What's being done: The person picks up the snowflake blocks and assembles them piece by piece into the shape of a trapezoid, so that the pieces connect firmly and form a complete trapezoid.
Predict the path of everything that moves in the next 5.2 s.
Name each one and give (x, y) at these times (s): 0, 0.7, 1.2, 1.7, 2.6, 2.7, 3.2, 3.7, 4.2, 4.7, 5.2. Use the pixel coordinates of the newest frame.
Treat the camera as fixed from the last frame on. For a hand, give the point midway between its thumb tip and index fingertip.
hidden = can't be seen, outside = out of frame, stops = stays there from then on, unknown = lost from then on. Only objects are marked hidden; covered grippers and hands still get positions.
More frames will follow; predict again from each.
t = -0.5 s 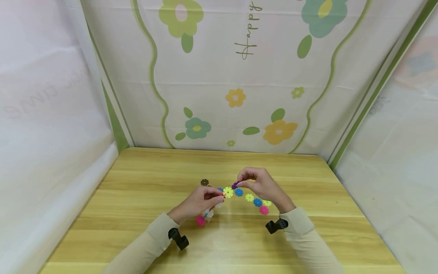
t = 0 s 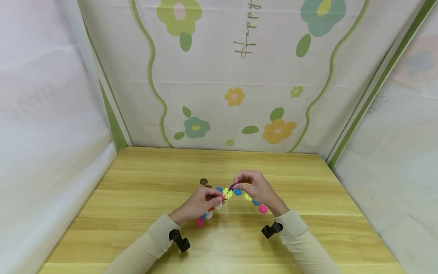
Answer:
purple snowflake block: (232, 186) (231, 186) (230, 185) (220, 180) (222, 181) (223, 181) (225, 182) (227, 185) (227, 186) stops
blue snowflake block: (237, 192) (237, 192) (237, 192) (237, 192) (237, 183) (237, 180) (233, 177) (230, 180) (230, 185) (228, 185) (232, 185)
left hand: (224, 201) (227, 191) (229, 191) (220, 185) (222, 186) (222, 186) (224, 186) (226, 188) (229, 194) (227, 194) (222, 189)
right hand: (234, 187) (234, 187) (231, 187) (237, 189) (240, 184) (240, 181) (235, 176) (231, 179) (231, 186) (228, 186) (234, 186)

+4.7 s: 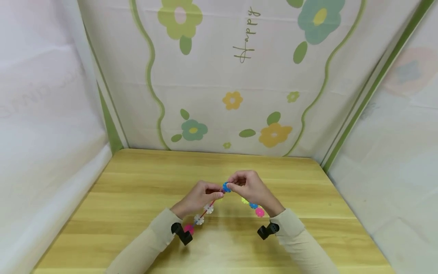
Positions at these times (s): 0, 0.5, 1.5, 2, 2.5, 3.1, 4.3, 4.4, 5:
multicolored snowflake block chain: (204, 214) (204, 208) (226, 223) (227, 223) (227, 223) (226, 223) (226, 219) stops
purple snowflake block: (225, 190) (225, 191) (254, 222) stops
blue snowflake block: (227, 187) (230, 188) (261, 223) stops
pink snowflake block: (260, 212) (260, 212) (260, 212) (260, 212) (260, 212) (260, 208) (218, 204) (217, 205) (214, 207)
left hand: (225, 196) (220, 191) (202, 224) (204, 224) (206, 225) (206, 221) (208, 213) stops
right hand: (226, 188) (232, 188) (265, 224) (266, 221) (260, 214) (262, 208) (218, 207) stops

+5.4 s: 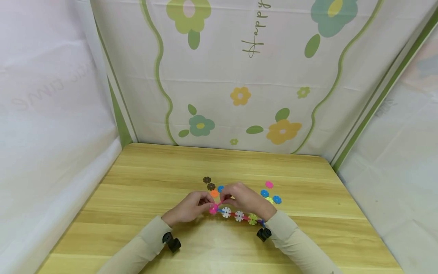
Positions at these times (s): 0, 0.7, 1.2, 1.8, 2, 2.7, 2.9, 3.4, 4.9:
multicolored snowflake block chain: (233, 214) (231, 215) (232, 214) (233, 217) (233, 217) (233, 216) (233, 217) (234, 221) (228, 222)
purple snowflake block: (259, 221) (258, 222) (258, 221) hidden hidden hidden (259, 234) (261, 234) (256, 232)
blue snowflake block: (263, 223) hidden hidden hidden hidden (265, 240) (264, 241) hidden (263, 235)
left hand: (214, 208) (213, 208) (215, 205) (217, 205) (217, 205) (214, 204) (215, 205) (223, 208) (216, 209)
right hand: (220, 207) (221, 202) (221, 201) (223, 200) (224, 200) (226, 198) (223, 202) (220, 208) (212, 195)

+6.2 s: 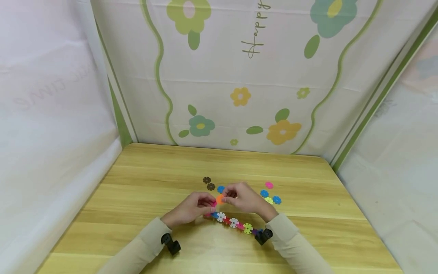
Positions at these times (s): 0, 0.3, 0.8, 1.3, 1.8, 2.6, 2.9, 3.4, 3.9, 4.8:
blue snowflake block: (220, 189) (220, 189) (220, 189) (220, 189) (220, 189) (224, 192) (229, 193) (228, 194) (225, 197) (224, 199)
right hand: (222, 203) (221, 203) (218, 204) (220, 206) (225, 194) (224, 194) (230, 194) (230, 197) (226, 199) (223, 199)

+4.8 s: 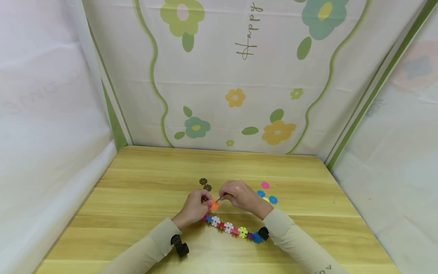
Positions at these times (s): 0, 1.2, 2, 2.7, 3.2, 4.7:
brown snowflake block: (207, 187) (207, 187) (207, 189) (221, 189) (222, 195) (217, 200)
right hand: (220, 199) (217, 199) (207, 192) (221, 190) (222, 196) (216, 200)

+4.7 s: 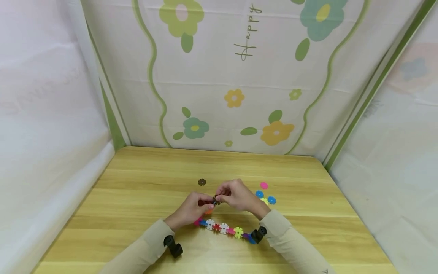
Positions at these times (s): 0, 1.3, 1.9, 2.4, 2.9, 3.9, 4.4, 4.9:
orange snowflake block: (209, 210) (207, 210) (207, 207) (206, 207) (206, 208) (201, 207) stops
brown snowflake block: (202, 182) (204, 183) (225, 192) (227, 196) (226, 199) (218, 197) stops
left hand: (217, 206) (215, 201) (216, 196) (216, 197) (216, 198) (211, 195) (215, 198) (216, 199)
right hand: (215, 201) (204, 187) (226, 194) (228, 200) (224, 203) (255, 195) (247, 201) (244, 196)

